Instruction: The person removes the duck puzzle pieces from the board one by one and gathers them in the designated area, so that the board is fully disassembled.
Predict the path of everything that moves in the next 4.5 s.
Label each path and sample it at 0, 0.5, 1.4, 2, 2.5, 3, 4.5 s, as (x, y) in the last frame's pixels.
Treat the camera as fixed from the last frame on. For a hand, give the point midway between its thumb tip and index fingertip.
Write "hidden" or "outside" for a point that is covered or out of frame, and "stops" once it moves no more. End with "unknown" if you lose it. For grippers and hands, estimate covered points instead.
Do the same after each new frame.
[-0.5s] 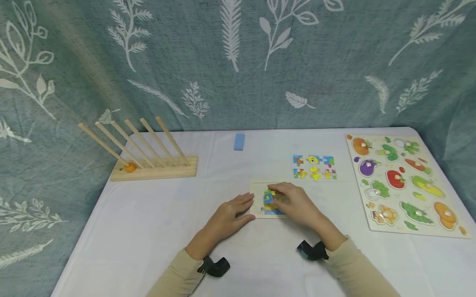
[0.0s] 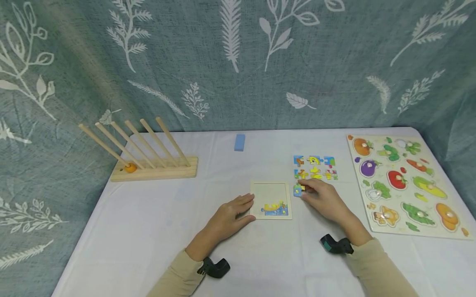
yellow and blue edge puzzle piece: (271, 210) (271, 210) (271, 210) (271, 209) (270, 210) (270, 210) (316, 191)
right hand: (289, 186) (291, 186) (276, 195) (257, 206) (256, 209) (257, 207) (303, 188)

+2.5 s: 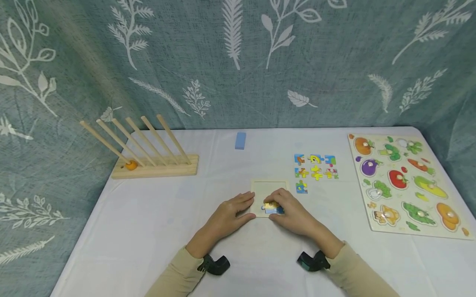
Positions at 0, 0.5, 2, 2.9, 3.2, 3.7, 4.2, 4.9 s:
yellow and blue edge puzzle piece: (271, 208) (271, 208) (317, 189) stops
right hand: (256, 207) (258, 205) (304, 187) (306, 186) (299, 187) (280, 197) (270, 202) (270, 205)

